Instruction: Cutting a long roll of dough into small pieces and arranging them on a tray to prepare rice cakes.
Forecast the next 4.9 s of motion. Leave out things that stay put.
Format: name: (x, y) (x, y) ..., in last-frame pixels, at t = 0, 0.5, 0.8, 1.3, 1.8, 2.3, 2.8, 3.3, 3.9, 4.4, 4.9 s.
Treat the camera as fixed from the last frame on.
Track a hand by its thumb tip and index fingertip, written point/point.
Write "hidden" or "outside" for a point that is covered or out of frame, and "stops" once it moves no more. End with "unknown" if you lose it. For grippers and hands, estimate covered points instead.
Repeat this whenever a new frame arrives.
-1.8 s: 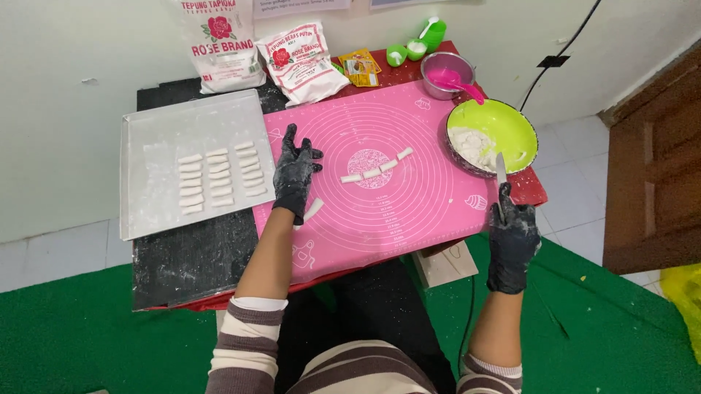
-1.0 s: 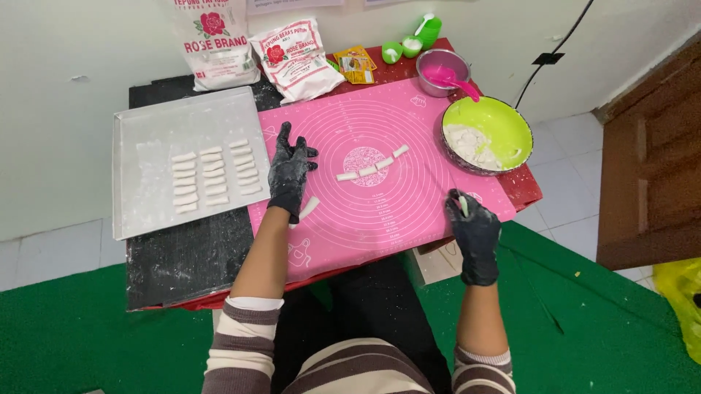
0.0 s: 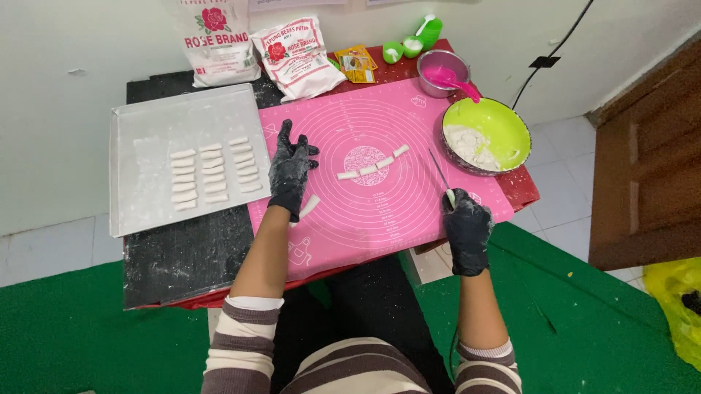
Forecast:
knife with pale green handle: (447, 186) (494, 165) (510, 147) (507, 173) (482, 224) (465, 220) (457, 219) (454, 220) (453, 219) (517, 181) (501, 182)
left hand: (303, 136)/(289, 123) (302, 135)/(288, 122) (302, 135)/(287, 121) (301, 135)/(286, 121) (302, 137)/(285, 122) (305, 140)/(289, 122) (380, 182)/(385, 160) (449, 221)/(438, 190) (442, 204)/(426, 171) (407, 195)/(400, 166) (407, 193)/(399, 166)
right hand: (445, 194)/(452, 197) (478, 174)/(486, 177) (495, 151)/(502, 154) (506, 173)/(513, 175) (495, 234)/(492, 227) (477, 228)/(474, 222) (466, 226)/(465, 222) (466, 228)/(465, 224) (464, 230)/(459, 221) (513, 192)/(528, 178) (494, 201)/(504, 185)

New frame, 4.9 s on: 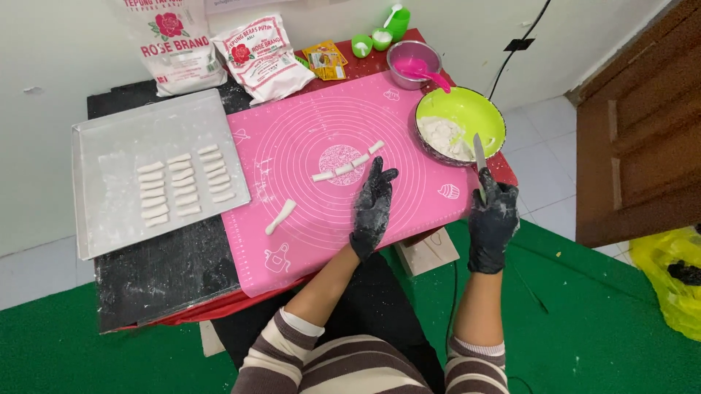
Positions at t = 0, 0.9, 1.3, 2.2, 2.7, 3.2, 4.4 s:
knife with pale green handle: (482, 172) (501, 156) (507, 171) (441, 189) (417, 165) hidden (404, 160)
left hand: (388, 189)/(378, 163) (388, 188)/(376, 161) (389, 186)/(375, 158) (328, 229)/(310, 194) (212, 246)/(171, 232) (233, 235)/(213, 222) (236, 237)/(210, 220)
right hand: (476, 191)/(485, 174) (507, 157)/(514, 164) (511, 173)/(515, 185) (445, 197)/(449, 183) (424, 183)/(426, 165) (391, 158)/(366, 146) (400, 185)/(375, 161)

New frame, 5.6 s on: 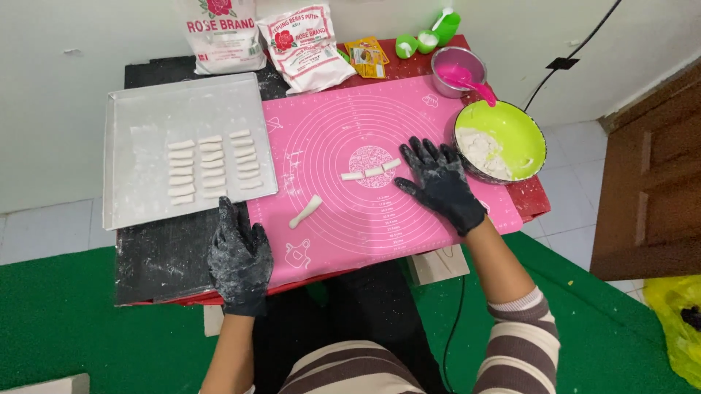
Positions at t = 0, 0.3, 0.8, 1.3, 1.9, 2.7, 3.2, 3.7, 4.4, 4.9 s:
small white dough piece: hidden hidden (431, 185) (431, 185) (428, 187) (429, 183) (429, 181) (423, 157) (165, 189) (159, 197)
left hand: (262, 224)/(227, 200) (260, 224)/(228, 202) (261, 222)/(229, 201) (262, 224)/(228, 200) (261, 225)/(238, 208) (262, 223)/(235, 205) (261, 225)/(233, 202) (261, 224)/(237, 201) (270, 225)/(257, 204) (283, 217)/(262, 199)
right hand: (396, 184)/(401, 147) (419, 211)/(422, 176) (421, 204)/(436, 168) (427, 182)/(447, 153) (445, 204)/(426, 173) (422, 193)/(426, 169) (421, 188)/(424, 172) (423, 150)/(430, 143) (164, 186)/(168, 180) (145, 197)/(153, 194)

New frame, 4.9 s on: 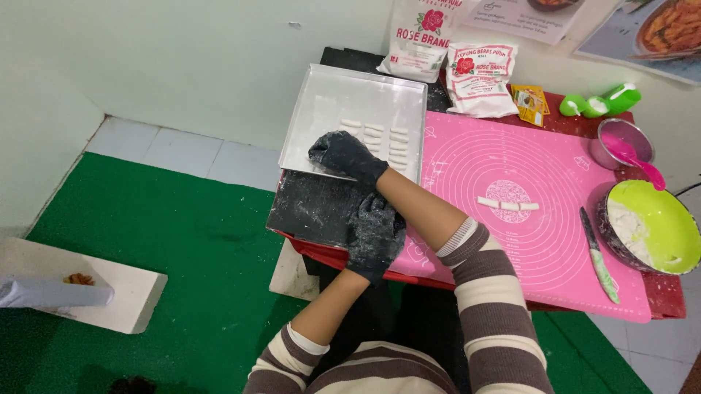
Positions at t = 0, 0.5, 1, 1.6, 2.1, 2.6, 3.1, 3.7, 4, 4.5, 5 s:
small white dough piece: (529, 206) (529, 206) (529, 206) (529, 206) (529, 206) (519, 206) (529, 215) (544, 228) stops
right hand: (308, 152)/(310, 152) (311, 156)/(307, 154) (311, 156)/(311, 157) (373, 123)/(358, 113) (564, 173)/(542, 161) (529, 219)/(512, 198) (530, 222)/(517, 201) (557, 261)/(550, 229) (515, 248)/(530, 214) (508, 239)/(522, 203) (547, 255)/(559, 223)

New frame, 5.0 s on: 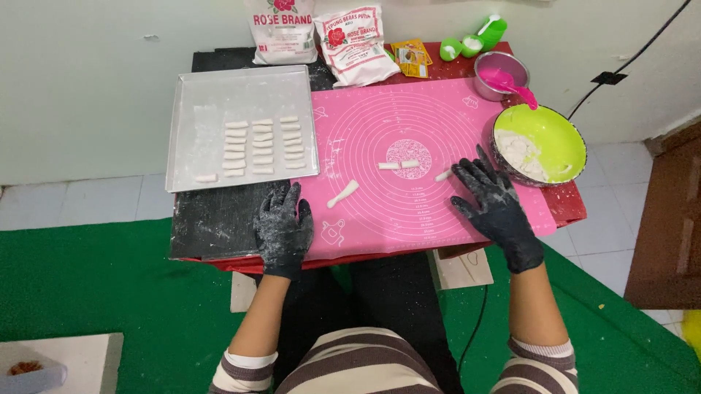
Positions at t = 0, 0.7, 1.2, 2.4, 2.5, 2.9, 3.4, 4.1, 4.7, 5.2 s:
small white dough piece: (444, 175) (444, 175) hidden (442, 179) (443, 178) (441, 177) (435, 147) (212, 156) (212, 170) (210, 170)
left hand: (304, 202)/(299, 184) (303, 201)/(296, 181) (431, 263)/(423, 238) (241, 223)/(238, 219) (241, 219)/(233, 202) (252, 217)/(244, 208) (255, 210)/(252, 206) (271, 219)/(264, 207) stops
right hand: (450, 199)/(452, 167) (460, 174)/(469, 142) (501, 221)/(487, 177) (442, 186)/(436, 168) (441, 183)/(435, 166) (436, 182)/(438, 171) (431, 143)/(437, 133) (207, 156)/(211, 150) (201, 168)/(208, 163) (205, 166)/(211, 165)

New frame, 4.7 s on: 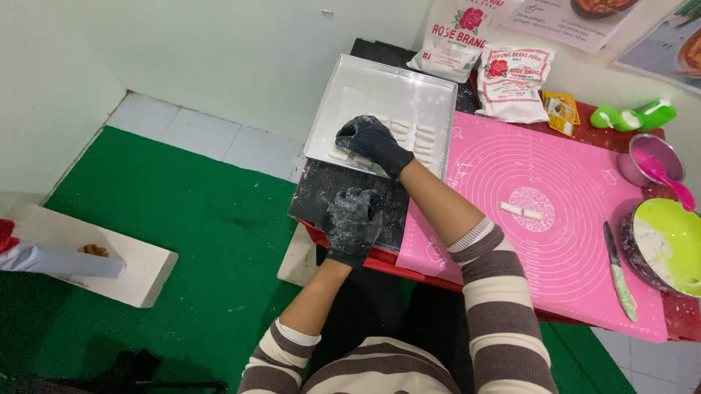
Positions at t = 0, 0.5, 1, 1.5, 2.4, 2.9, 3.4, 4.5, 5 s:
small white dough piece: (532, 214) (532, 214) (532, 214) (532, 214) (532, 214) (527, 213) (546, 232) (544, 244) hidden
right hand: (332, 142)/(336, 139) (335, 142)/(337, 142) (336, 140)/(334, 139) (343, 134)/(337, 136) (551, 155)/(540, 139) (528, 223)/(518, 203) (553, 246)/(550, 221) (535, 272)/(541, 241) (507, 254)/(527, 222)

